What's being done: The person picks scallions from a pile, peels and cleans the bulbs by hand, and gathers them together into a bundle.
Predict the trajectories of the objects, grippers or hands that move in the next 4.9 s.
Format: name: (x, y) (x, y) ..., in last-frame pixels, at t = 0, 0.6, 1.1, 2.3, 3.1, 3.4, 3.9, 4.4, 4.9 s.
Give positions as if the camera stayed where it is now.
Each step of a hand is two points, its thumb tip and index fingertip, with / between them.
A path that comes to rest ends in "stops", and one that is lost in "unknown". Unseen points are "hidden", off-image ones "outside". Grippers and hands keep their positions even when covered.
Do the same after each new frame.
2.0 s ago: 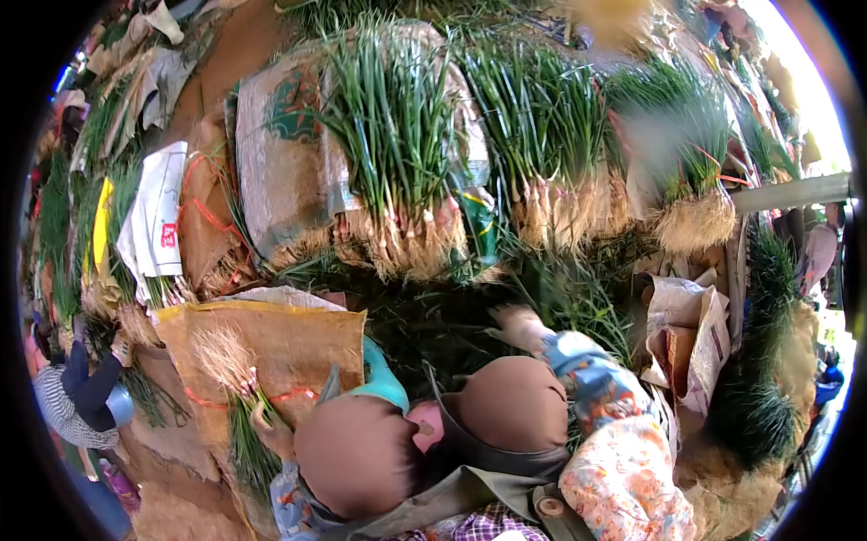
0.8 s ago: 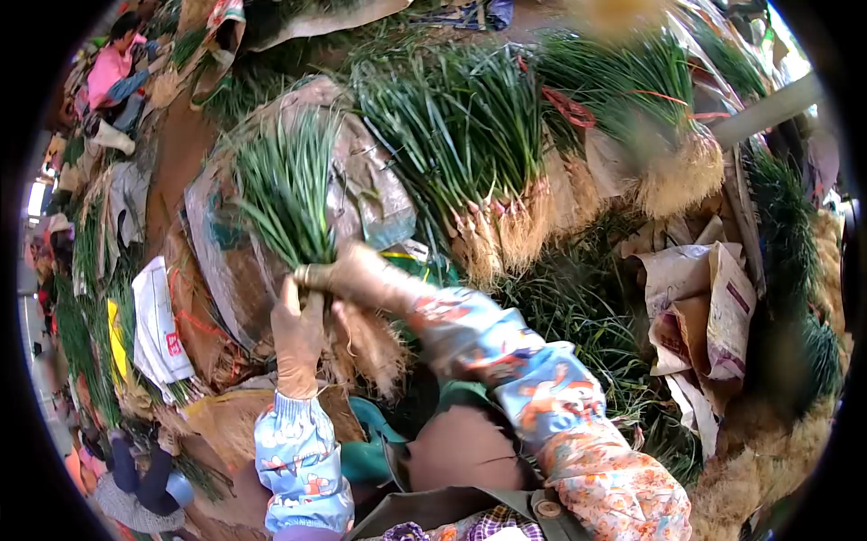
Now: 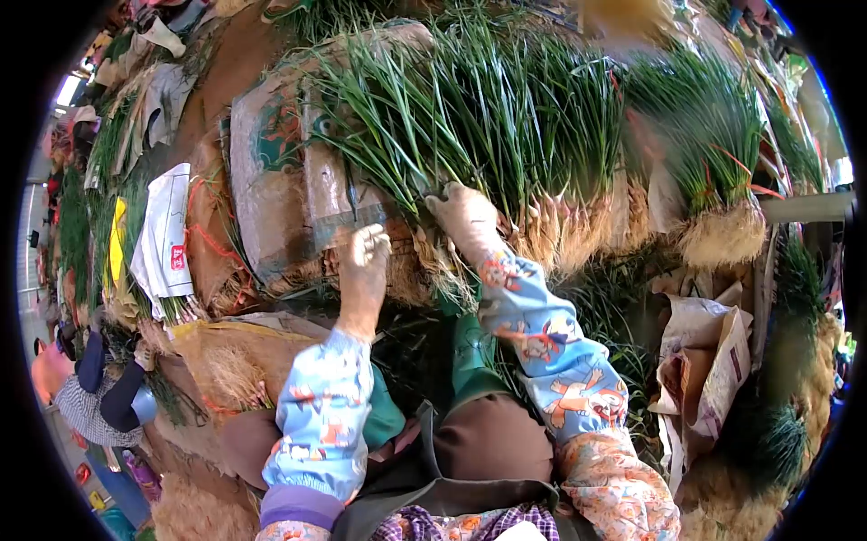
large bunch of unpeeled scallions: (413, 183) (382, 164) stops
gathered bunch of scallions: hidden (326, 245) (323, 279) (356, 269) (352, 272) (352, 260) (353, 262) (352, 268) (344, 273)
left hand: (388, 239)/(383, 231) (354, 296)/(375, 282) (363, 297)/(391, 296) (373, 309)/(385, 331) (407, 314)/(435, 318) (387, 295)/(395, 282) (396, 302)/(407, 299) (371, 292)/(392, 315) (351, 306)/(365, 336)
right hand: (435, 196)/(448, 198) (474, 314)/(497, 311) (548, 283)/(546, 272) (439, 300)/(431, 313) (456, 236)/(474, 234) (406, 228)/(411, 224) (380, 241)/(385, 241) (394, 250)/(400, 257) (364, 278)/(364, 296)

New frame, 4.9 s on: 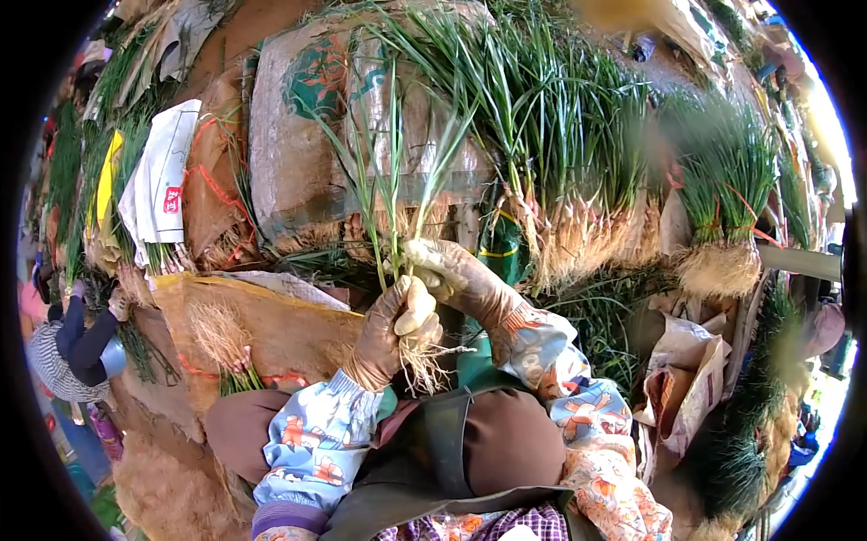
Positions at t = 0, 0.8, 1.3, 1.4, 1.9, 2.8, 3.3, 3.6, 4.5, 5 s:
gathered bunch of scallions: (396, 241) (405, 243) (400, 235) (331, 230) (356, 236) (416, 242) (422, 238) (330, 222) (405, 226) (408, 229)
left hand: (400, 279)/(411, 314) (412, 279)/(418, 316) (412, 277)/(426, 322) (356, 278)/(399, 307) (416, 260)/(441, 253) (448, 268)/(463, 302) (443, 268)/(460, 294) (349, 233)/(384, 264) (439, 263)/(452, 278) (435, 261)/(455, 278)
right hand: (418, 250)/(413, 269) (471, 245)/(440, 259) (475, 304)/(485, 301) (511, 348)/(505, 342) (523, 316)/(532, 313) (505, 210)/(498, 218) (456, 231)/(455, 233) (517, 294)/(521, 295) (462, 222)/(465, 222) (460, 227)/(463, 222)

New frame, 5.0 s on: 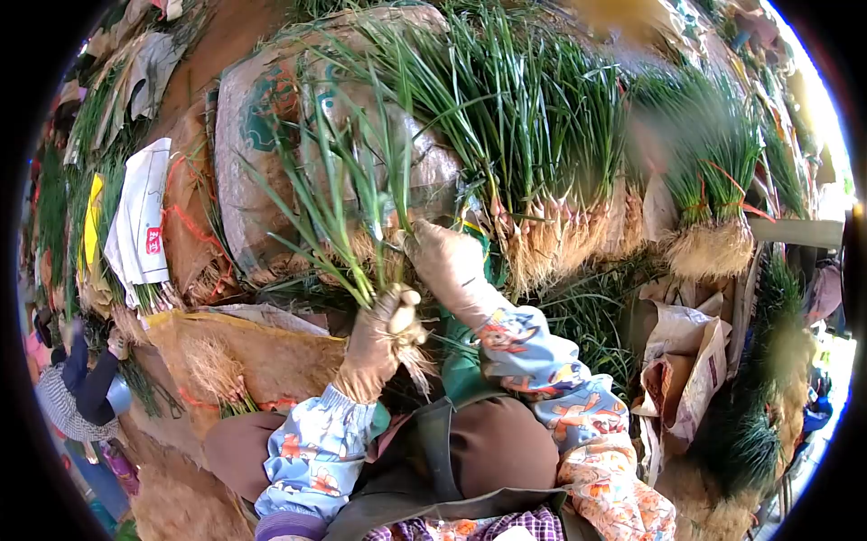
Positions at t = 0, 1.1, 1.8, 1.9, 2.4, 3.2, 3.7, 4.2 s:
gathered bunch of scallions: (366, 254) (373, 257) (371, 254) (331, 260) (354, 245) (323, 253) (353, 253) (354, 253)
left hand: (390, 287)/(413, 302) (402, 290)/(424, 297) (394, 286)/(415, 303) (381, 292)/(405, 289) (424, 285)/(428, 274) (384, 281)/(406, 273) (415, 279)/(426, 275) (408, 281)/(421, 288)
right hand: (423, 244)/(426, 238) (428, 243)/(425, 241) (458, 330)/(469, 328) (488, 337)/(491, 333) (466, 216)/(462, 215) (496, 287)/(497, 282) (445, 278)/(442, 257) (409, 227)/(407, 226)

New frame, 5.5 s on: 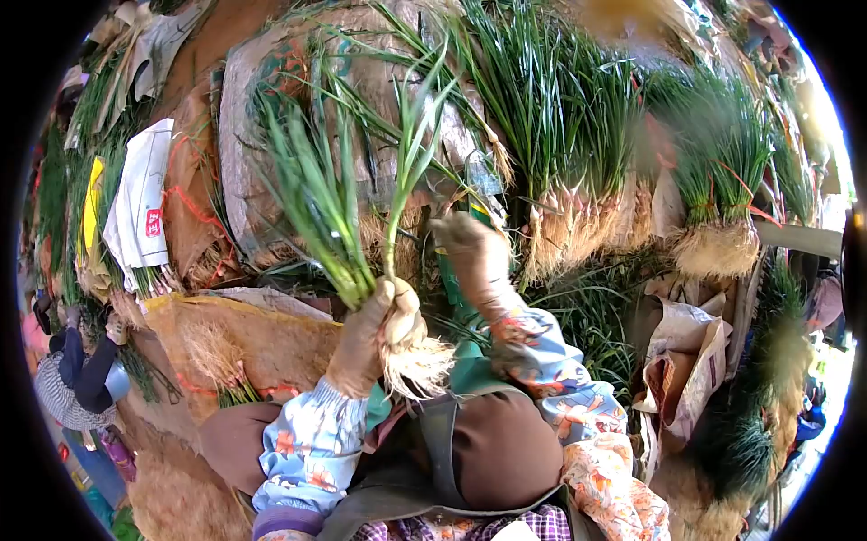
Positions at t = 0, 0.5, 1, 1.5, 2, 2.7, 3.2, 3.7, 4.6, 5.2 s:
gathered bunch of scallions: (349, 250) (338, 241) (311, 241) (337, 227) (351, 235) (375, 240) (386, 230) (388, 233) (394, 226) (409, 240)
left hand: (379, 283)/(407, 304) (406, 268)/(422, 265) (379, 275)/(410, 283) (404, 255)/(408, 250) (402, 261)/(418, 275) (410, 284)/(435, 293) (441, 272)/(454, 268) (427, 275)/(452, 282) (429, 273)/(447, 280) (456, 280)/(461, 296)
right hand: (440, 237)/(453, 246) (443, 190)/(450, 184) (485, 263)/(486, 256) (456, 130)/(455, 124) (431, 215)/(433, 213) (468, 219)/(473, 222) (508, 168)/(515, 169) (504, 280)/(507, 280) (530, 170)/(546, 180) (462, 234)/(458, 242)

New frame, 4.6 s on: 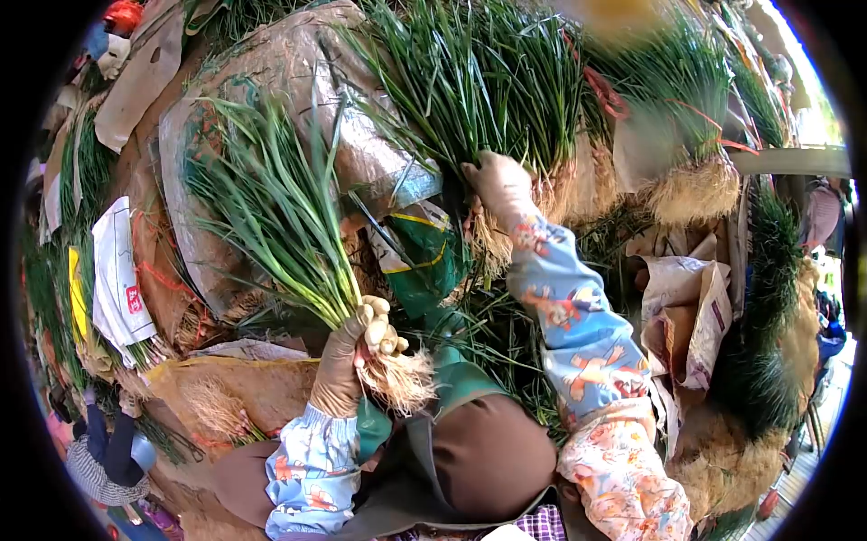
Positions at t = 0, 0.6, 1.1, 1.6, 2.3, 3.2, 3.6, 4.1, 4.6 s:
gathered bunch of scallions: (314, 268) (339, 274) (306, 291) (283, 299) (313, 289) (302, 286) (297, 289) (295, 273) (292, 274)
left hand: (360, 306)/(382, 307) (390, 306)/(405, 317) (358, 321)/(375, 326) (306, 333)/(319, 345) (363, 323)/(374, 332) (361, 318)/(371, 322) (354, 314)/(372, 322) (364, 314)/(379, 321) (360, 314)/(372, 321)
right hand: (461, 163)/(483, 168) (391, 254)/(393, 262) (427, 233)/(437, 243) (410, 283)/(397, 295) (369, 272)/(385, 270) (369, 271)/(371, 268) (382, 267)/(386, 270) (457, 171)/(474, 169) (528, 369)/(531, 365)

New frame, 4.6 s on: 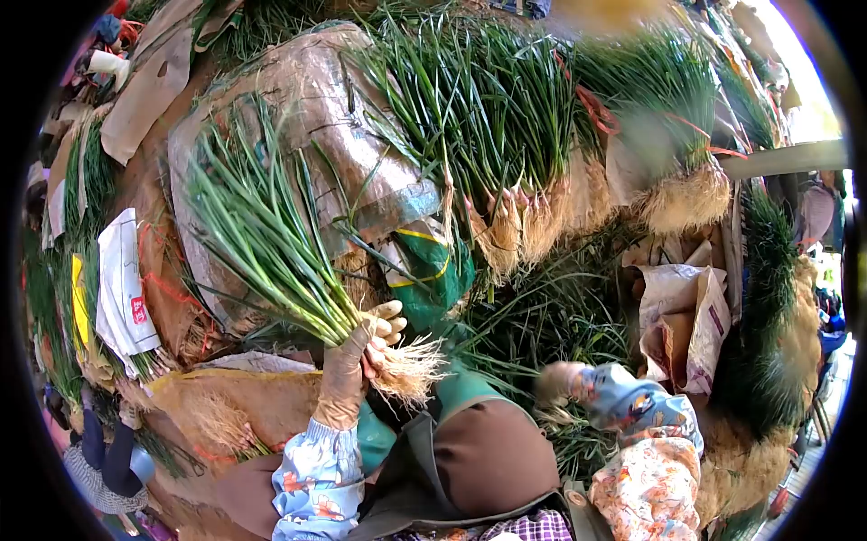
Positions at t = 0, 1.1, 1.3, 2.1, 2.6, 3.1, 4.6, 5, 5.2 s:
gathered bunch of scallions: (306, 284) (318, 285) (323, 289) (333, 274) (320, 283) (320, 279) (324, 277) (299, 285) (324, 278)
left hand: (371, 322)/(382, 329) (362, 315)/(378, 334) (346, 321)/(359, 343) (373, 320)/(398, 288) (373, 314)/(383, 331) (359, 311)/(367, 329) (349, 322)/(363, 337) (330, 328)/(351, 314) (358, 321)/(388, 294)
right hand: (531, 380)/(533, 376) (451, 244)/(453, 242) (427, 283)/(418, 264) (448, 190)/(463, 191) (411, 255)/(418, 265) (383, 263)/(383, 255) (397, 264)/(381, 278) (479, 291)/(479, 295) (472, 223)/(482, 219)

